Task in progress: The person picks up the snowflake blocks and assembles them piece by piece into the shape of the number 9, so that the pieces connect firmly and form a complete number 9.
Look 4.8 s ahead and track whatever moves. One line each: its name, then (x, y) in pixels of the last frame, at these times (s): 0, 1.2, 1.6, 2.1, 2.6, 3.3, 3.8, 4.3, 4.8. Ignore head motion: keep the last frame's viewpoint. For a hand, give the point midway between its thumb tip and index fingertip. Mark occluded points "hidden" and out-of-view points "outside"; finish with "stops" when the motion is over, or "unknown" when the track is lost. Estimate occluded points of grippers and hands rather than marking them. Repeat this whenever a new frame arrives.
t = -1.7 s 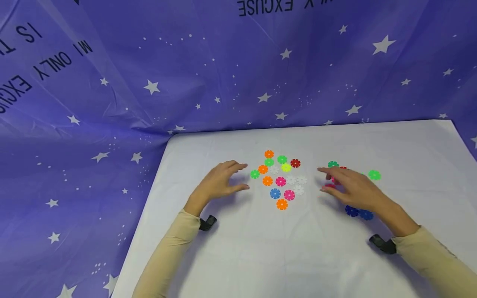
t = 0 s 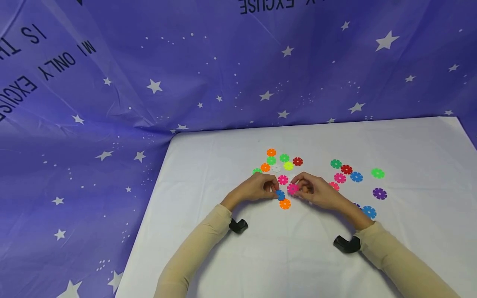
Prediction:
light blue snowflake block: (280, 195) (274, 177) (273, 176) (274, 179) (270, 173) (266, 173) stops
pink snowflake block: (293, 190) (283, 178) (282, 177) (282, 177) (279, 175) stops
white snowflake block: (304, 178) (304, 178) (304, 178) (304, 178) (304, 178) (304, 178) (295, 174) (286, 175) (288, 174)
left hand: (277, 194) (273, 175) (274, 177) (276, 179) (273, 173) stops
right hand: (294, 190) (284, 179) (285, 177) (283, 182) (289, 176) (305, 181) (297, 175) (289, 175) (290, 173)

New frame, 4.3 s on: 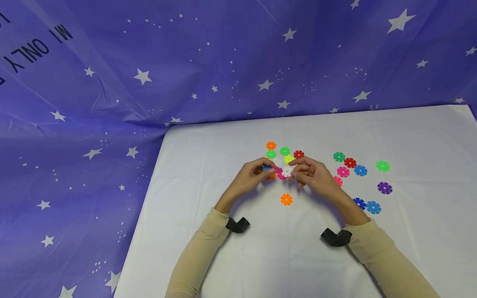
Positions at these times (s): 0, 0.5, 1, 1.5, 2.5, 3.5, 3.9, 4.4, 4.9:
white snowflake block: (301, 184) (301, 184) (301, 184) (301, 184) (301, 184) (295, 174) (290, 174) stops
right hand: (291, 170) (292, 169) (290, 168) (287, 171) (299, 185) (294, 178) (290, 177) stops

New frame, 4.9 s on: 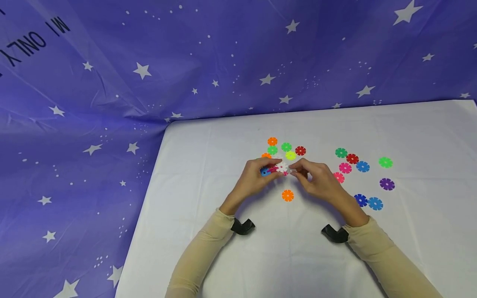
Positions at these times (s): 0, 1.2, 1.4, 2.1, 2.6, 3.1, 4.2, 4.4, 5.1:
light blue snowflake block: (265, 172) (264, 170) (266, 171) (265, 175) (265, 177) (260, 173) (260, 174) (260, 177) (260, 185)
pink snowflake block: (273, 170) (271, 167) (273, 169) (272, 172) (271, 174) (265, 171) (266, 171) (264, 171) (261, 179)
white snowflake block: (282, 167) (281, 166) (282, 167) (280, 171) (280, 173) (273, 168) (273, 169) (270, 169) (268, 172)
white snowflake block: (291, 171) (288, 169) (289, 170) (288, 170) (290, 172) (282, 167) (282, 167) (279, 168) (277, 170)
white snowflake block: hidden hidden hidden hidden hidden (296, 167) (291, 168) (288, 170) (287, 172)

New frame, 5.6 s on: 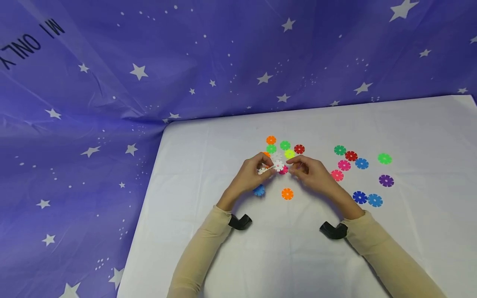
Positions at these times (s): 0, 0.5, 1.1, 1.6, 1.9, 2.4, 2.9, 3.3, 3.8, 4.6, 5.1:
white snowflake block: (262, 171) (260, 173) (258, 172) (256, 171) (258, 172) (262, 173) (259, 177) (257, 181) stops
white snowflake block: (279, 165) (274, 165) (272, 165) (271, 165) (272, 166) (275, 168) (267, 162) (264, 166) stops
pink snowflake block: (284, 170) (282, 172) (283, 166) (282, 165) (282, 166) (283, 168) (276, 161) (273, 163) stops
orange snowflake block: (287, 194) (287, 194) (287, 194) (287, 194) (287, 194) (287, 194) (287, 194) (287, 193) (291, 184) (289, 165) (286, 166)
right hand: (288, 168) (285, 174) (288, 167) (288, 166) (287, 167) (284, 171) (283, 180) (282, 197) (288, 187) (288, 165) (286, 166)

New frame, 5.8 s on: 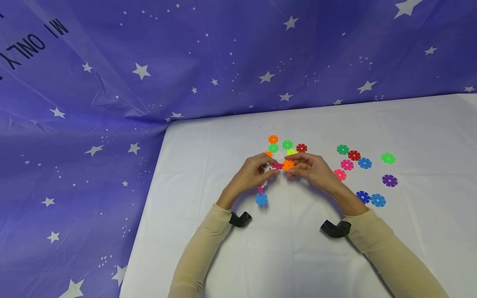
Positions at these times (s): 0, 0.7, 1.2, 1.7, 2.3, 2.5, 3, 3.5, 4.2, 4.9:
light blue snowflake block: (262, 199) (259, 205) (265, 204) (262, 203) (267, 206) (266, 204) (269, 207) (272, 210) (269, 207) (276, 208)
pink snowflake block: (261, 190) (259, 196) (260, 197) (256, 197) (262, 199) (261, 198) (263, 200) (266, 202) (263, 201) (270, 202)
white snowflake block: (263, 185) (259, 189) (256, 190) (252, 191) (256, 191) (255, 190) (257, 193) (260, 195) (257, 195) (264, 197)
white snowflake block: hidden hidden hidden (252, 182) (256, 182) (255, 181) (258, 184) (260, 186) (257, 188) (262, 189)
white snowflake block: (268, 169) (262, 170) (257, 170) (252, 172) (256, 171) (257, 173) (259, 179) (262, 182) stops
pink snowflake block: (278, 166) (276, 169) (263, 167) (258, 169) hidden hidden hidden (266, 168) hidden hidden
orange snowflake block: (288, 166) (285, 170) (272, 165) (264, 165) (269, 165) (267, 164) (270, 165) (273, 166) (266, 167) (267, 167)
left hand: (277, 170) (276, 174) (271, 164) (262, 167) (267, 167) (267, 166) (269, 168) stops
right hand: (288, 165) (283, 171) (286, 164) (272, 170) (280, 167) (280, 166) (279, 167) (280, 168) (299, 151) (304, 151)

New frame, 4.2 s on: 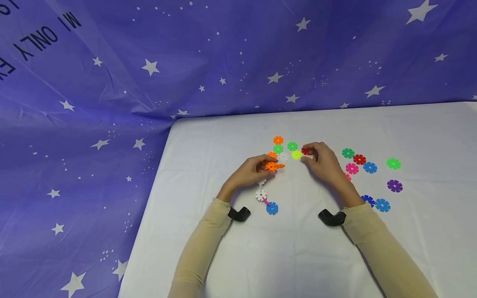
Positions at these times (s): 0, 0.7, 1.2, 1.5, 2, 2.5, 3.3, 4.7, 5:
light blue snowflake block: (272, 208) (280, 209) (280, 205) (281, 205) (281, 206) (280, 209) (287, 203) (285, 205) (290, 205)
pink snowflake block: (266, 201) (273, 203) (273, 200) (273, 200) (274, 201) (272, 202) (278, 200) (276, 203) (281, 204)
white snowflake block: (261, 195) (268, 197) (268, 196) (268, 195) (268, 195) (267, 196) (271, 197) (269, 201) (273, 202)
white snowflake block: (261, 188) (266, 190) (266, 188) (267, 188) (268, 188) (267, 189) (268, 191) (264, 194) (270, 196)
orange snowflake block: (279, 166) (280, 164) (280, 163) (279, 161) (282, 163) (282, 164) (271, 164) stops
red snowflake block: (306, 151) (309, 152) (299, 155) (292, 164) (293, 163) (292, 165) (280, 160) stops
yellow snowflake block: (296, 154) (296, 154) (296, 154) (296, 154) (296, 154) (296, 154) (296, 154) (288, 162) (288, 162)
right hand: (304, 153) (309, 153) (297, 154) (291, 161) (292, 160) (290, 163) (296, 156) (289, 163) (288, 164)

